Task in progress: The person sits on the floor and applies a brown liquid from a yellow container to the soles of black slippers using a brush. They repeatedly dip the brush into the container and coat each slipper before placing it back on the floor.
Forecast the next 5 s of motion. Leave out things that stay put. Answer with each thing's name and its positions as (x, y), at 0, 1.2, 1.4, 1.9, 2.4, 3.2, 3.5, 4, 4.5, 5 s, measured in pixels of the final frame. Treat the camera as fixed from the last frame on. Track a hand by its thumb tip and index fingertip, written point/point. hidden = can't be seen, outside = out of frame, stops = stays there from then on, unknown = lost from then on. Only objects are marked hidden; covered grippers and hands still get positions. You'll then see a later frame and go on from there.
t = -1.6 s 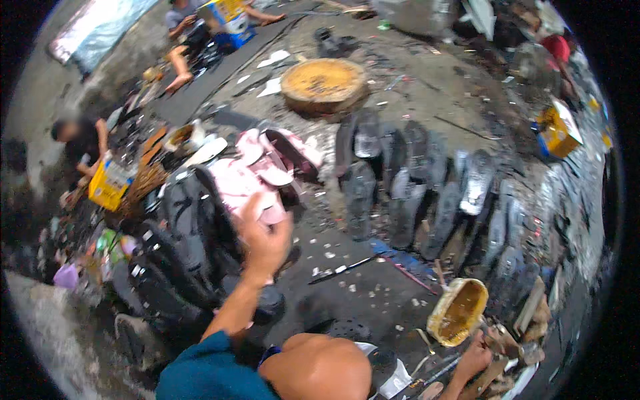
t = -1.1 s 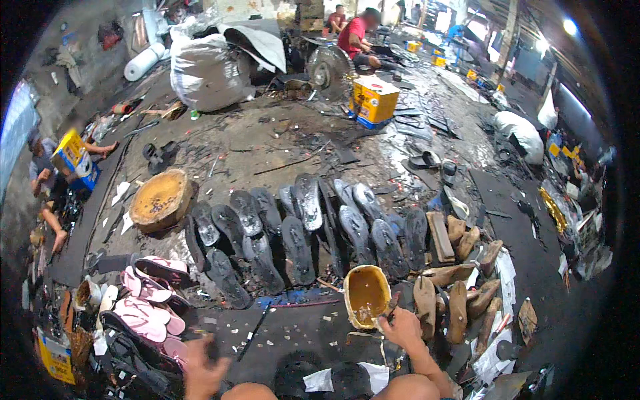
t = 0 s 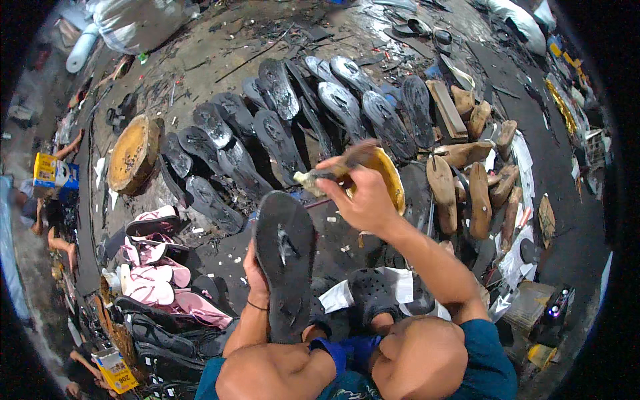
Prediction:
wooden-handled glue brush: (335, 168) (380, 178) (400, 215) (312, 204) (302, 322) (334, 216) (327, 181) (374, 228) (400, 178) (409, 210)
black slipper: (286, 262) (265, 274) (253, 266) (288, 221) (255, 208) (268, 221) (279, 227) (257, 128) (240, 98) (240, 98)
left hand: (253, 233)/(283, 216) (243, 271)/(260, 264) (241, 258)/(259, 252) (260, 213)/(282, 204) (239, 216)/(267, 204) (241, 219)/(264, 210) (252, 229)/(274, 221) (242, 138)/(245, 128) (243, 247)/(237, 240) (160, 317)/(150, 324)
right hand: (314, 193)/(315, 181) (376, 183)/(380, 178) (394, 230)/(400, 221) (297, 242)/(289, 224) (303, 308)/(275, 302) (301, 241)/(299, 223) (313, 207)/(315, 196) (358, 238)/(359, 230) (394, 183)/(398, 175) (408, 208)/(415, 202)

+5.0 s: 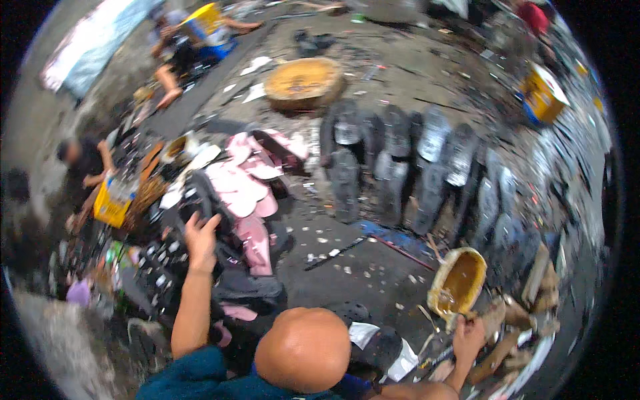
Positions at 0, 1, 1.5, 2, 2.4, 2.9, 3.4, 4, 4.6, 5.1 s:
wooden-handled glue brush: (460, 320) (400, 297) (410, 285) (426, 280) (468, 283) (453, 307) (415, 300) (389, 327) (394, 310) (435, 311)
black slipper: (205, 205) (378, 275) (381, 293) (373, 269) (337, 287) (374, 254) (390, 220) (417, 235) (374, 198) (366, 178)
left hand: (219, 217)/(200, 211) (378, 245)/(393, 247) (384, 247)/(403, 254) (364, 229)/(396, 232) (318, 273)/(340, 281) (356, 245)/(376, 251) (360, 212)/(386, 217) (390, 225)/(408, 233) (346, 202)/(357, 198) (349, 189)/(350, 184)
right hand: (461, 318)/(467, 319) (397, 285)/(404, 269) (407, 284)/(415, 272) (410, 284)/(417, 271) (465, 287)/(471, 282) (432, 313)/(438, 301) (391, 304)/(402, 287) (368, 331)/(368, 311) (378, 317)/(384, 304) (423, 310)/(426, 305)

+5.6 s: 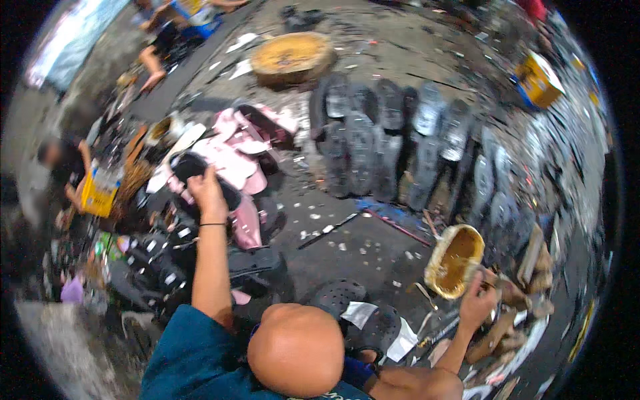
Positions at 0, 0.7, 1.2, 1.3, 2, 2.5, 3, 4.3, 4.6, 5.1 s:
wooden-handled glue brush: (482, 282) (463, 293) (443, 302) (453, 286) (452, 249) (473, 228) (469, 258) (389, 311) (372, 334) (387, 291)
black slipper: (203, 180) (284, 223) (361, 244) (360, 245) (385, 264) (391, 262) (333, 263) (423, 220) (427, 241) (409, 220)
black slipper with white sticker: hidden (308, 267) (357, 225) stops
left hand: (216, 169)/(198, 167) (278, 217)/(280, 193) (363, 269)/(368, 240) (368, 262)/(370, 231) (373, 215)/(397, 216) (370, 217)/(403, 222) (314, 240)/(335, 251) (381, 203)/(405, 217) (402, 216)/(423, 233) (378, 198)/(399, 206)
right hand: (470, 278)/(474, 278) (459, 287)/(464, 294) (434, 304)/(433, 302) (444, 289)/(442, 283) (432, 256)/(437, 243) (452, 237)/(458, 224) (460, 263)/(468, 259) (400, 286)/(404, 264) (382, 311)/(379, 294) (367, 305)/(370, 285)

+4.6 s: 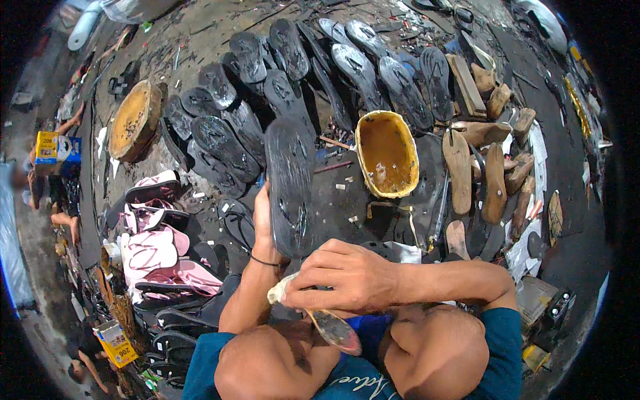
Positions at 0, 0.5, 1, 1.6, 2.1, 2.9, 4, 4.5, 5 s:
wooden-handled glue brush: (318, 315) (318, 253) (373, 216) (418, 184) (407, 188) (327, 193) (324, 215) (427, 141) (391, 173)
black slipper: (291, 187) (226, 185) (245, 112) (256, 107) stops
black slipper with white sticker: (239, 225) (239, 225) (239, 225) (285, 239) (296, 197) (304, 230) (280, 228) (271, 259) (268, 199)
left hand: (275, 175)/(305, 172) (255, 174)/(276, 164) (262, 132)/(259, 128) (290, 268)/(284, 250) (324, 213)/(310, 185) (276, 183)/(299, 177) (248, 197)/(274, 178) (241, 256)/(256, 247) (256, 196)/(280, 190)
right hand: (314, 283)/(287, 277) (313, 278)/(292, 263) (363, 230)/(363, 219) (409, 193)/(425, 189) (396, 206)/(397, 197) (319, 223)/(312, 200) (311, 228)/(303, 214) (407, 155)/(411, 149) (374, 205)/(371, 189)

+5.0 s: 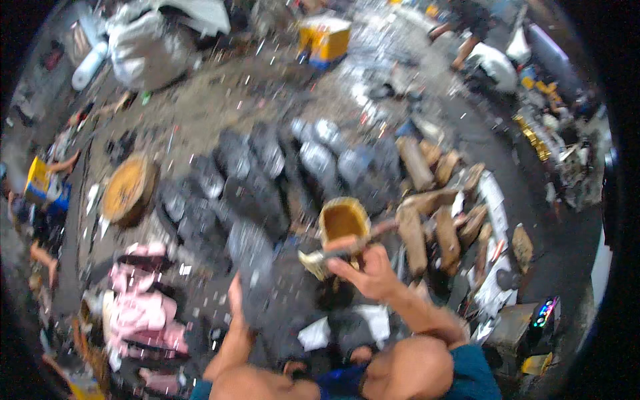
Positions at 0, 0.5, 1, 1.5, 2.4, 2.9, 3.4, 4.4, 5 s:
wooden-handled glue brush: (345, 248) (306, 280) (287, 342) (300, 284) (367, 268) (384, 234) (366, 248) (320, 220) (314, 221)
black slipper with white sticker: (252, 272) (241, 250) (262, 250) (253, 255) (279, 195) stops
black slipper: hidden hidden hidden hidden (213, 341) (213, 341) (219, 331) (284, 292) (286, 283)
left hand: (240, 272)/(259, 268) (215, 256)/(238, 245) (247, 244)/(267, 241) (234, 262)/(253, 252) (278, 217)/(275, 211) (263, 357)/(238, 348) (264, 339)/(247, 326) (255, 270)/(279, 262) (250, 271)/(278, 255)
right hand: (334, 273)/(331, 261) (291, 310)/(279, 294) (284, 325)/(266, 316) (292, 297)/(284, 286) (356, 275)/(356, 266) (365, 235)/(373, 230) (360, 261)/(371, 257) (303, 247)/(300, 236) (307, 229)/(306, 220)

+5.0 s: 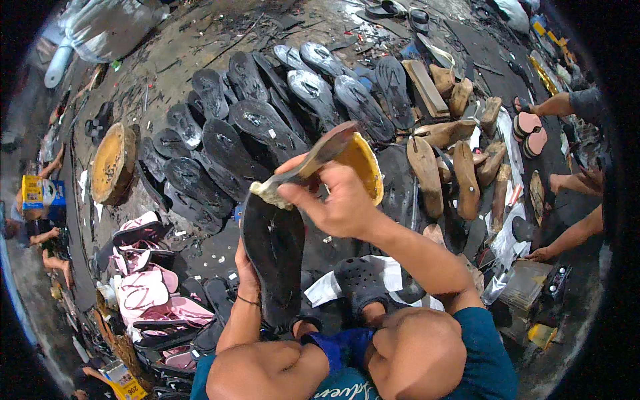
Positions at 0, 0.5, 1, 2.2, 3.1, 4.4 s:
wooden-handled glue brush: (305, 165) (356, 168) (366, 158) (284, 315) (308, 160) (346, 168)
black slipper: (274, 255) (249, 277) (253, 283) (225, 211) (250, 219) (302, 101)
black slipper: hidden hidden hidden hidden (216, 300) (253, 298)
left hand: (237, 233)/(269, 208) (225, 245)/(242, 228) (224, 252)/(227, 245) (209, 211)/(236, 196) (232, 223)/(253, 212) (270, 309)/(234, 301)
right hand: (297, 178)/(295, 164) (339, 184)/(343, 174) (357, 174)/(362, 166) (287, 312)/(258, 308) (303, 177)/(299, 161) (348, 170)/(351, 160)

